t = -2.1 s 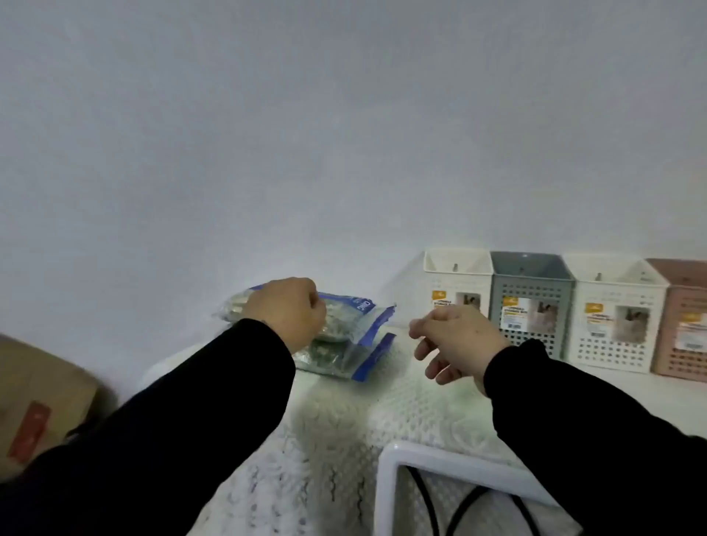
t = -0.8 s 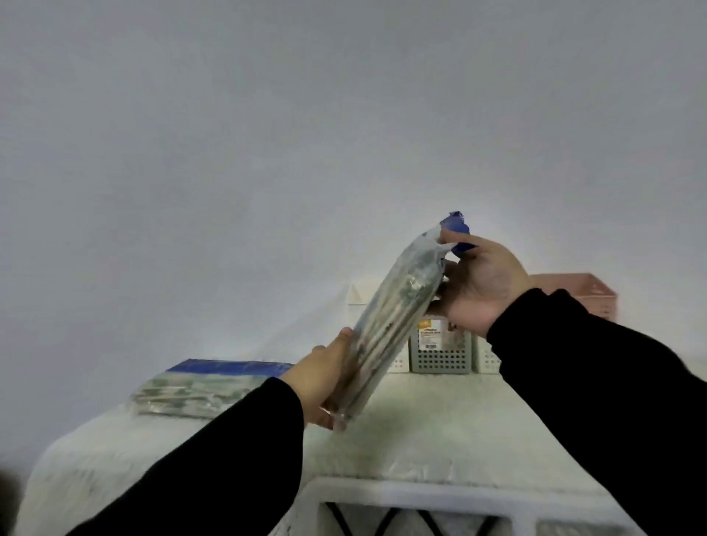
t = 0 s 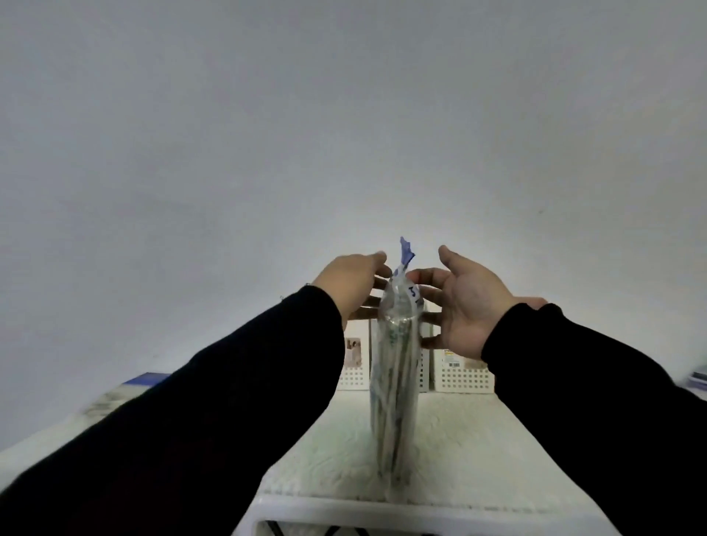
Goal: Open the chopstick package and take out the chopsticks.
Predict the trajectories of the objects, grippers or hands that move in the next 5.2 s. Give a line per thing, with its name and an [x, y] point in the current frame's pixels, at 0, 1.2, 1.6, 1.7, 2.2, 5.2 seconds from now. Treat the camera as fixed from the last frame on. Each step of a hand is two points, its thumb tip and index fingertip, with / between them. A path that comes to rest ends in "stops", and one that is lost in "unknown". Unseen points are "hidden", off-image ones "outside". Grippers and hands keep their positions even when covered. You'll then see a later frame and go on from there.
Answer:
clear and blue plastic chopstick bag: [395, 370] [392, 370] [392, 372] [396, 372] [410, 366] [369, 408]
left hand: [389, 255]/[394, 280] [399, 257]/[394, 266] [373, 264]/[373, 272] [367, 261]/[371, 273] [424, 295]/[407, 285] [402, 436]/[369, 361]
right hand: [436, 250]/[408, 282] [403, 261]/[404, 269] [421, 271]/[425, 273] [432, 267]/[428, 273] [435, 255]/[438, 269] [435, 412]/[425, 408]

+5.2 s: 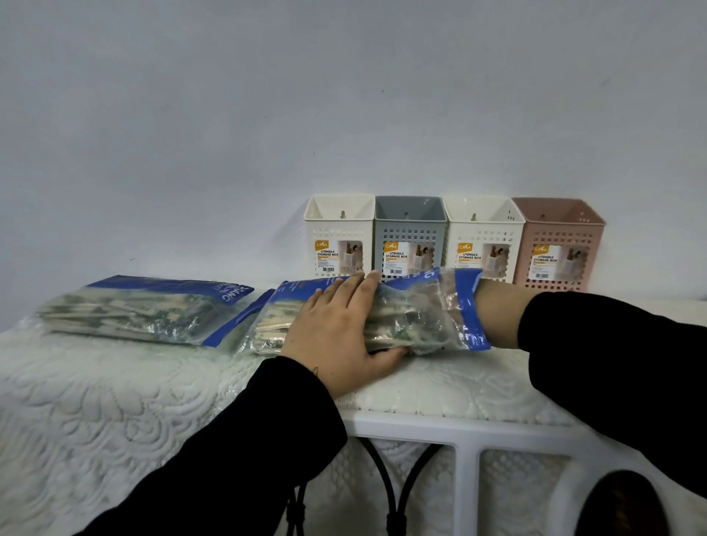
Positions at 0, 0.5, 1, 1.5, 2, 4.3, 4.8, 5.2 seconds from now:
clear and blue plastic chopstick bag: [376, 315] [373, 314] [352, 320] [347, 321] [350, 320] [363, 306] [373, 313] [367, 315]
pile of wrapped bamboo chopsticks: hidden hidden hidden [525, 313] [541, 319] hidden hidden hidden
left hand: [413, 346]/[376, 264] [414, 348]/[391, 267] [483, 351]/[456, 275] [458, 335]/[437, 279] [459, 331]/[437, 277] [421, 342]/[375, 260] [423, 339]/[375, 267] [424, 341]/[405, 268]

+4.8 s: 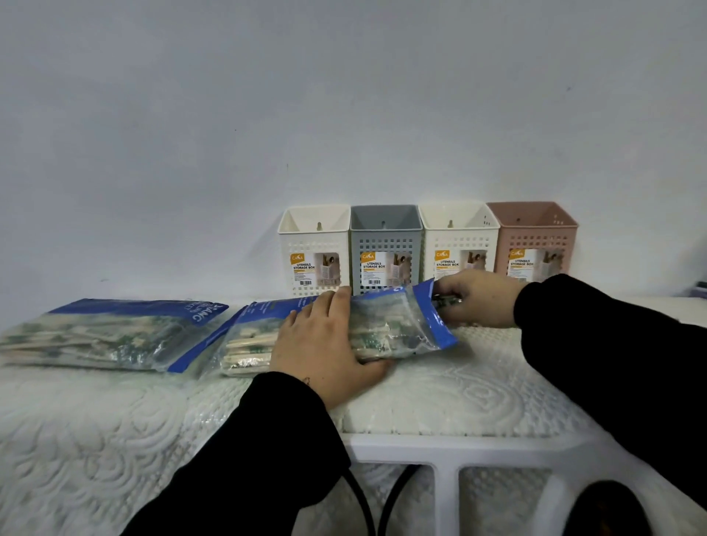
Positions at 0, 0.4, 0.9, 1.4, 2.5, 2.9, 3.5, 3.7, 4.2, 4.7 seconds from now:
clear and blue plastic chopstick bag: [348, 328] [340, 330] [326, 335] [328, 336] [346, 331] [332, 327] [329, 326] [330, 324] [337, 326] [346, 324]
bunch of wrapped bamboo chopsticks: [440, 302] [450, 304] [463, 308] [490, 307] hidden hidden hidden hidden hidden hidden
left hand: [399, 353]/[349, 280] [400, 355]/[378, 281] [451, 344]/[438, 282] [446, 338]/[424, 286] [381, 364]/[340, 287] [373, 357]/[331, 278] [368, 353]/[331, 277] [367, 354]/[329, 275] [373, 360]/[332, 279] [406, 358]/[378, 273]

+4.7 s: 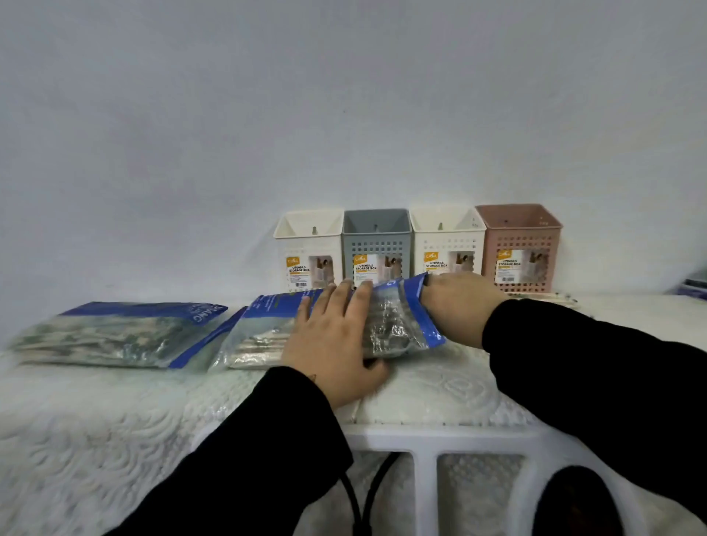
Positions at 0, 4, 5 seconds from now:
clear and blue plastic chopstick bag: [337, 323] [328, 324] [318, 327]
pile of wrapped bamboo chopsticks: [541, 300] hidden [525, 326]
left hand: [394, 354]/[368, 275] [362, 356]/[333, 289] [417, 327]/[403, 290]
right hand: [435, 298]/[422, 293] [429, 307]/[414, 293] [525, 312]/[516, 281]

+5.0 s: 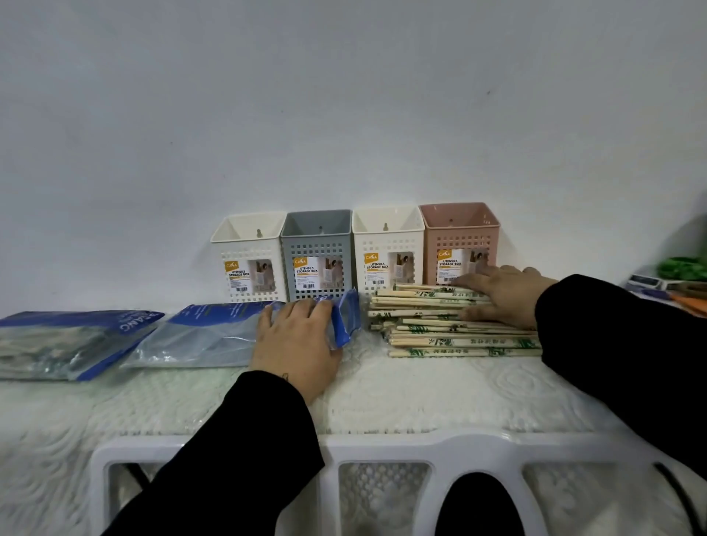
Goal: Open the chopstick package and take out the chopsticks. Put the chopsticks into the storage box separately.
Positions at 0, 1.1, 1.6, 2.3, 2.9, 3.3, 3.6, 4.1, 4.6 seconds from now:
clear and blue plastic chopstick bag: [237, 334] [290, 322] [287, 304] [302, 307] [285, 310] [147, 308] [175, 301] [185, 302] [139, 300]
pile of wrapped bamboo chopsticks: [453, 326] [480, 322] stops
left hand: [342, 330]/[332, 293] [195, 305]/[166, 315] [106, 272]/[123, 316] [99, 232]/[101, 270] [84, 332]/[63, 300] outside outside/[4, 308] [29, 306]/[30, 284] [255, 335]/[252, 337]
right hand: [453, 312]/[453, 280] [318, 316]/[312, 310] [331, 280]/[329, 289] [357, 267]/[357, 314] [299, 311]/[284, 301] [130, 297]/[124, 305] [155, 283]/[144, 294] [162, 284]/[177, 298] [362, 331]/[371, 338]

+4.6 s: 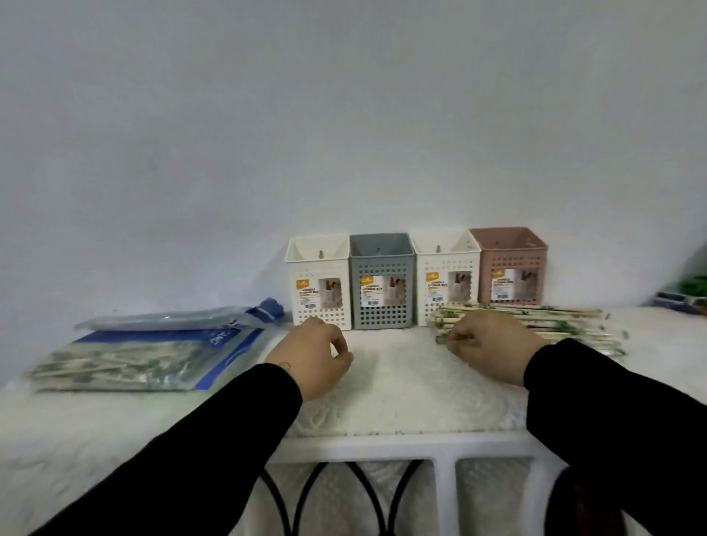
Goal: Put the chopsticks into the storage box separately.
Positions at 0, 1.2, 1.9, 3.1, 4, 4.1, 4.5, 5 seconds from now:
pile of wrapped bamboo chopsticks: [541, 329] [478, 349] [473, 345] [496, 343] [508, 336] [511, 335] [483, 342] [483, 342]
left hand: [352, 347]/[347, 349] [449, 282]/[430, 300] [474, 287]/[448, 303] [533, 342]/[522, 304] [526, 353]/[524, 338] [526, 352]/[519, 339] [427, 321]/[421, 317] [422, 320]/[416, 321]
right hand: [447, 342]/[450, 349] [567, 286]/[569, 305] [562, 313]/[564, 309] [557, 293]/[547, 292] [557, 290]/[548, 309] [559, 286]/[547, 305] [524, 341]/[504, 320] [514, 363]/[508, 344]

